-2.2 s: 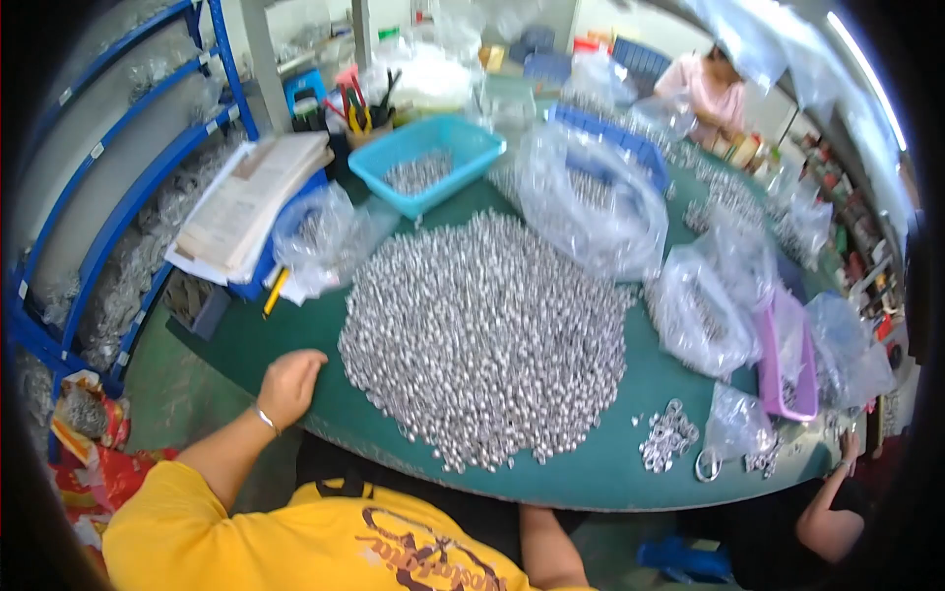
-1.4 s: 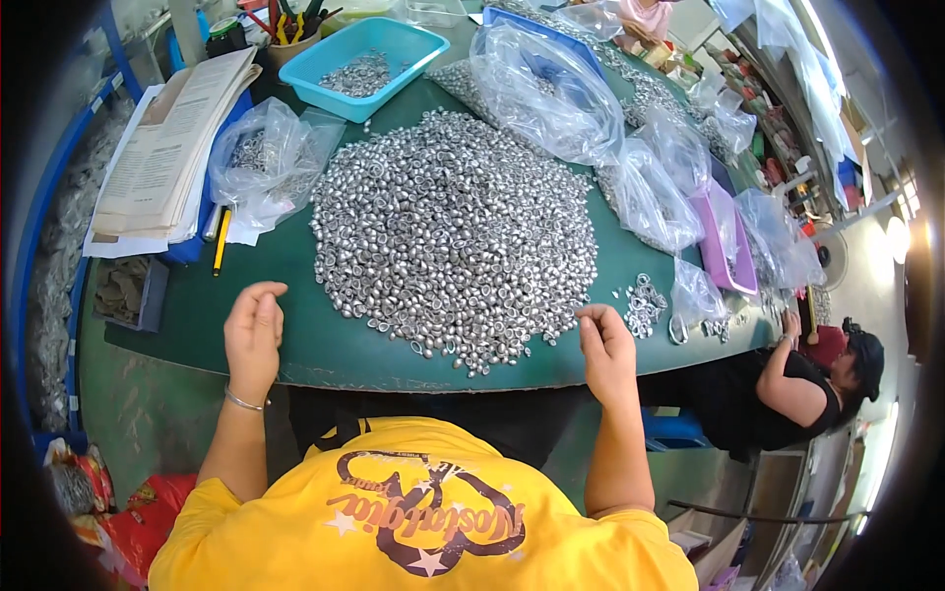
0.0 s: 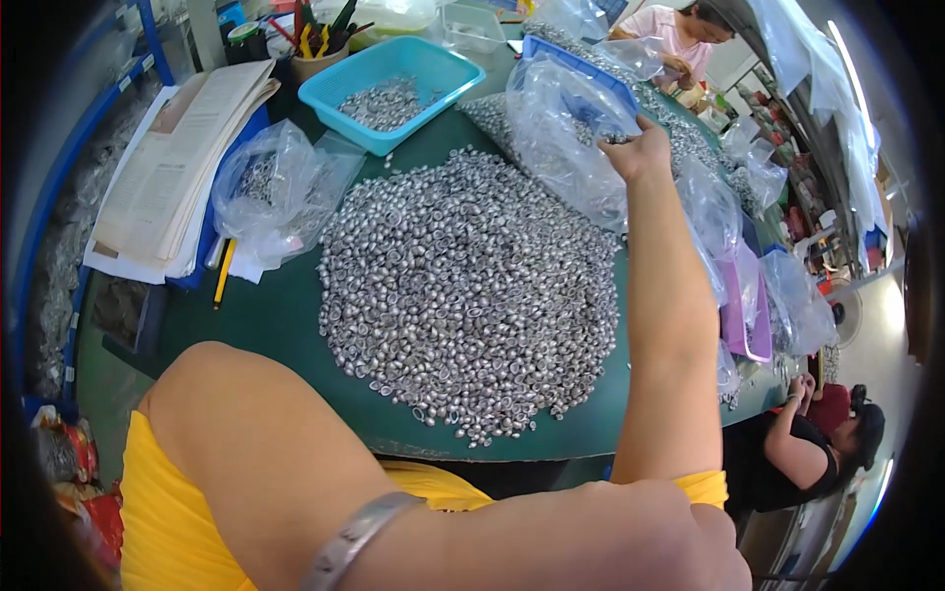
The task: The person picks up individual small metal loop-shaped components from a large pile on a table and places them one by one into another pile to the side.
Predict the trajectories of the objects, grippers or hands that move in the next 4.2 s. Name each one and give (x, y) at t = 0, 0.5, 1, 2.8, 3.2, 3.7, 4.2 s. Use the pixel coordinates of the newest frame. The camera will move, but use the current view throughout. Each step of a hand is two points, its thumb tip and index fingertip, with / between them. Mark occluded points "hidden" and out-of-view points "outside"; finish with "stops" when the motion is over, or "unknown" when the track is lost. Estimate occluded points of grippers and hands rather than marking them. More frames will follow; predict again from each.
handful of small silver metal pieces: hidden hidden hidden (581, 407) (541, 441) (555, 431) (567, 422)
left hand: outside (421, 439)/(442, 419) (452, 391)/(465, 377) outside (486, 429)/(502, 462) (498, 414)/(495, 411) (502, 405)/(506, 401)
right hand: (635, 119)/(618, 116) (607, 291)/(606, 278) (553, 366)/(556, 355) (583, 406)/(582, 396) (548, 441)/(549, 437) (534, 402)/(537, 395) (550, 420)/(554, 408)

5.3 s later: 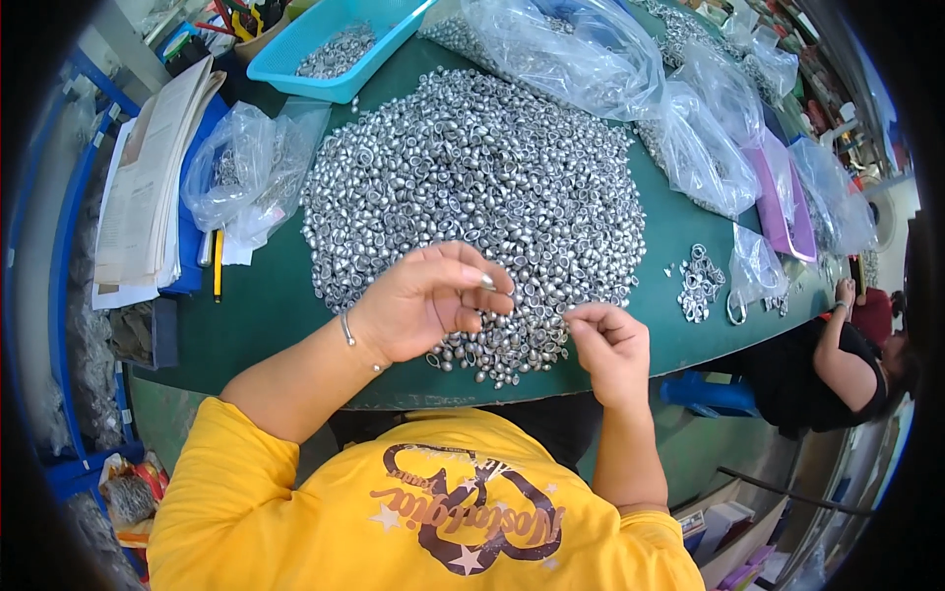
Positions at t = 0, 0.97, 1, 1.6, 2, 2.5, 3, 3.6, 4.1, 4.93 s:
handful of small silver metal pieces: (569, 316) (593, 331) (597, 335) (547, 326) (512, 320) (535, 319) (518, 245) (562, 259) (546, 273) hidden
handful of small silver metal pieces: (487, 282) (523, 334) (516, 332) (486, 310) (467, 296) (444, 280) hidden hidden hidden hidden
left hand: (474, 272)/(484, 273) (501, 332)/(505, 326) (497, 328)/(502, 320) (442, 312)/(440, 299) (453, 318)/(450, 305) (431, 276)/(442, 279) (395, 258)/(396, 258) (386, 232)/(382, 232) (394, 237)/(387, 239) (392, 237)/(389, 237)
right hand: (574, 327)/(571, 318) (592, 320)/(583, 325) (600, 319)/(590, 329) (486, 315)/(486, 302) (525, 321)/(515, 307) (508, 316)/(505, 317) (519, 247)/(523, 236) (565, 257)/(558, 255) (533, 269)/(537, 262) (534, 249)/(534, 249)

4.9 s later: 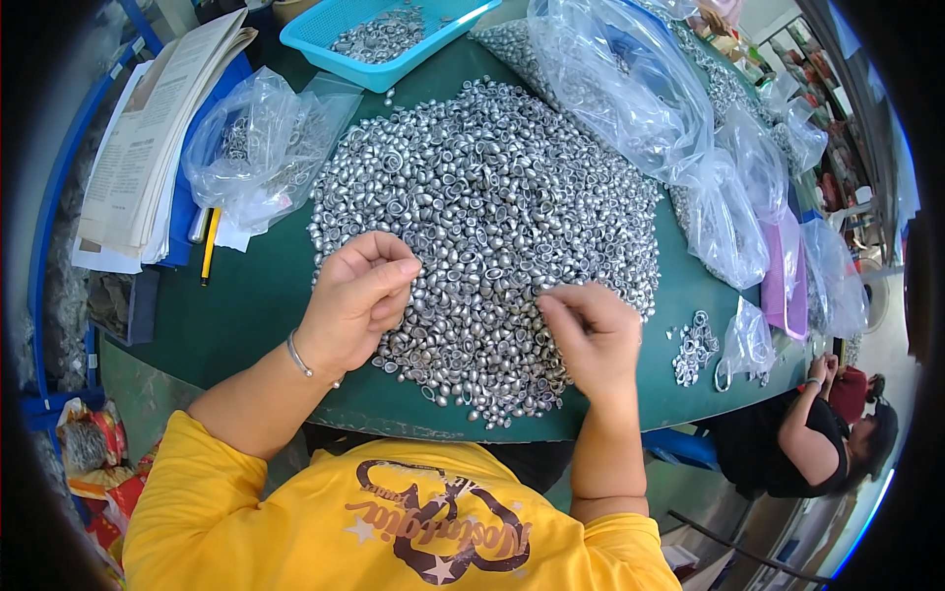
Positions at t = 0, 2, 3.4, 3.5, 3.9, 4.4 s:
handful of small silver metal pieces: hidden hidden hidden hidden (589, 285) (615, 299)
right hand: (553, 299)/(553, 299) (559, 297)/(565, 286) (543, 298)/(548, 286) (541, 299)/(545, 286) (604, 279)/(582, 275) (613, 260)/(592, 278)

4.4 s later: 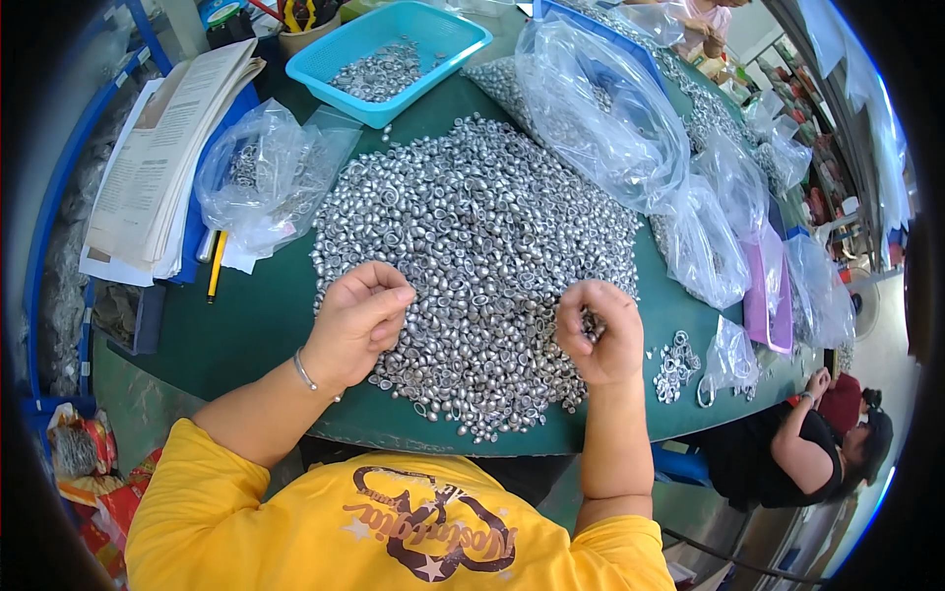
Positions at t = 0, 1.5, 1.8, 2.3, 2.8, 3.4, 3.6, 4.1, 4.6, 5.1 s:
handful of small silver metal pieces: (591, 322) (533, 305) (529, 306) (546, 312) (556, 308) (569, 302) (581, 300) (564, 300) hidden hidden
handful of small silver metal pieces: hidden (446, 297) (440, 300) (422, 285) hidden hidden hidden (434, 292) hidden hidden
left hand: (407, 293)/(401, 289) (476, 311)/(475, 294) (474, 307)/(476, 288) (456, 294)/(461, 283) (477, 317)/(481, 306) (467, 307)/(474, 292) (471, 305)/(473, 292) (471, 305)/(466, 293) (473, 301)/(478, 291) (483, 309)/(484, 300)
right hand: (589, 286)/(569, 303) (538, 308)/(548, 311) (536, 305)/(544, 309) (542, 302)/(550, 299) (536, 306)/(541, 302) (565, 282)/(560, 279) (586, 276)/(574, 270) (570, 283)/(557, 278) (494, 325)/(501, 314) (564, 317)/(560, 309)

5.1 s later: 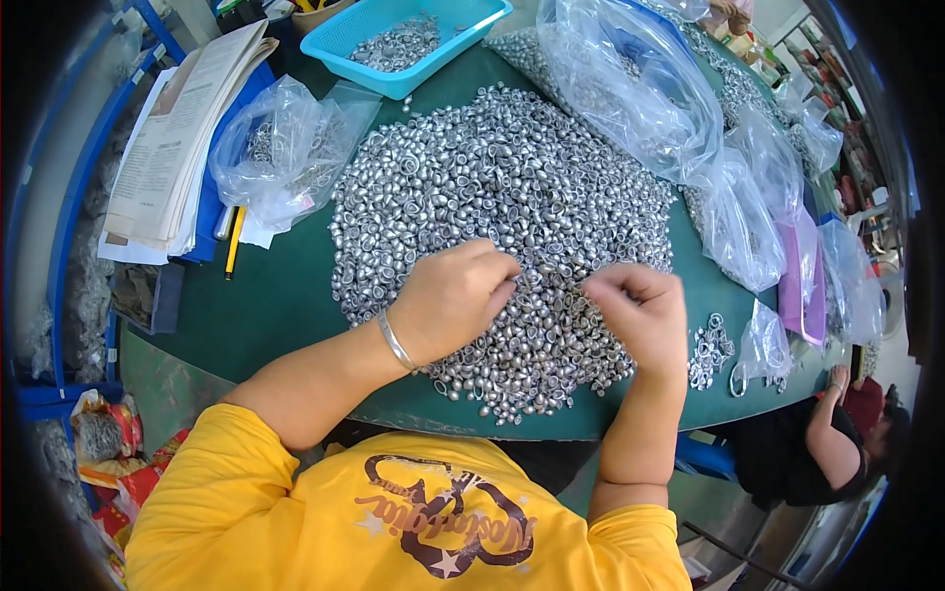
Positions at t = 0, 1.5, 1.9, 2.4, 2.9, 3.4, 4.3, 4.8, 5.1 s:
handful of small silver metal pieces: hidden hidden (632, 343) (603, 334) (605, 330) (605, 318) (604, 294) (581, 315) (569, 326)
left hand: (509, 282)/(511, 272) (509, 307)/(510, 297) (504, 321)/(505, 314) (496, 319)/(502, 311) (499, 320)/(502, 313) (497, 324)/(500, 316) (490, 291)/(493, 284) (500, 303)/(500, 291) (493, 294)/(500, 290)
right hand: (595, 291)/(591, 283) (560, 332)/(561, 320) (622, 322)/(612, 314) (572, 325)/(574, 323) (578, 318)/(574, 317) (551, 307)/(553, 298) (617, 285)/(604, 291) (537, 310)/(547, 309) (547, 310)/(550, 305)

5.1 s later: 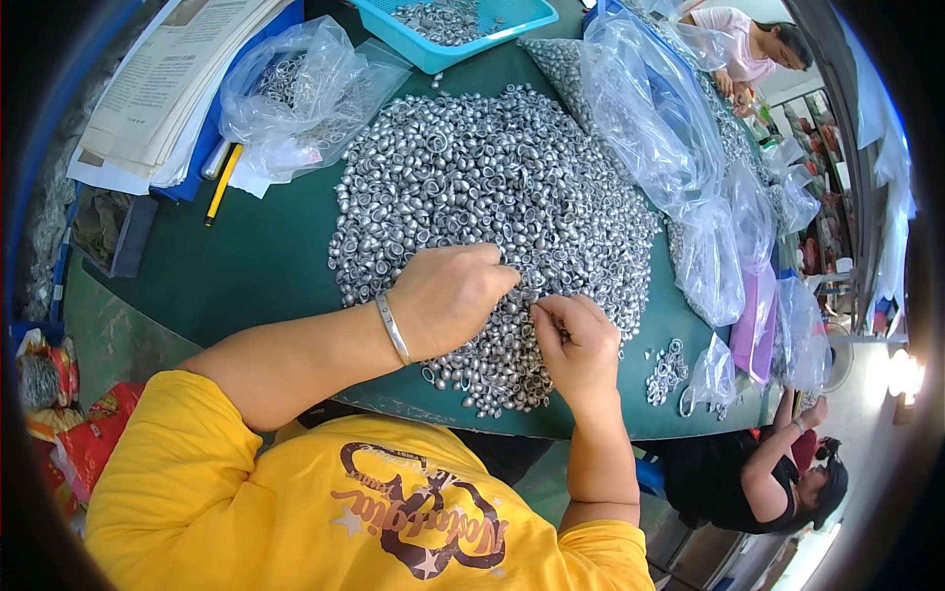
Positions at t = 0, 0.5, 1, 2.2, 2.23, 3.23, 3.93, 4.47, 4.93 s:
handful of small silver metal pieces: (560, 329) (590, 324) (615, 325) hidden hidden (600, 301) hidden hidden (542, 291)
handful of small silver metal pieces: hidden hidden (537, 264) hidden hidden (437, 224) (480, 255) (489, 243) hidden
left hand: (493, 287)/(501, 285) (489, 291)/(488, 286) (518, 260)/(531, 259) (480, 290)/(487, 274) (479, 291)/(486, 276) (475, 207)/(475, 214) (489, 243)/(491, 243) (487, 242)/(498, 235) (490, 240)/(496, 236)
right hand: (540, 311)/(545, 307) (560, 314)/(566, 312) (632, 296)/(615, 303) (515, 285)/(516, 278) (513, 286)/(514, 278) (587, 270)/(572, 272) (532, 300)/(533, 301) (521, 325)/(523, 329) (533, 288)/(535, 286)

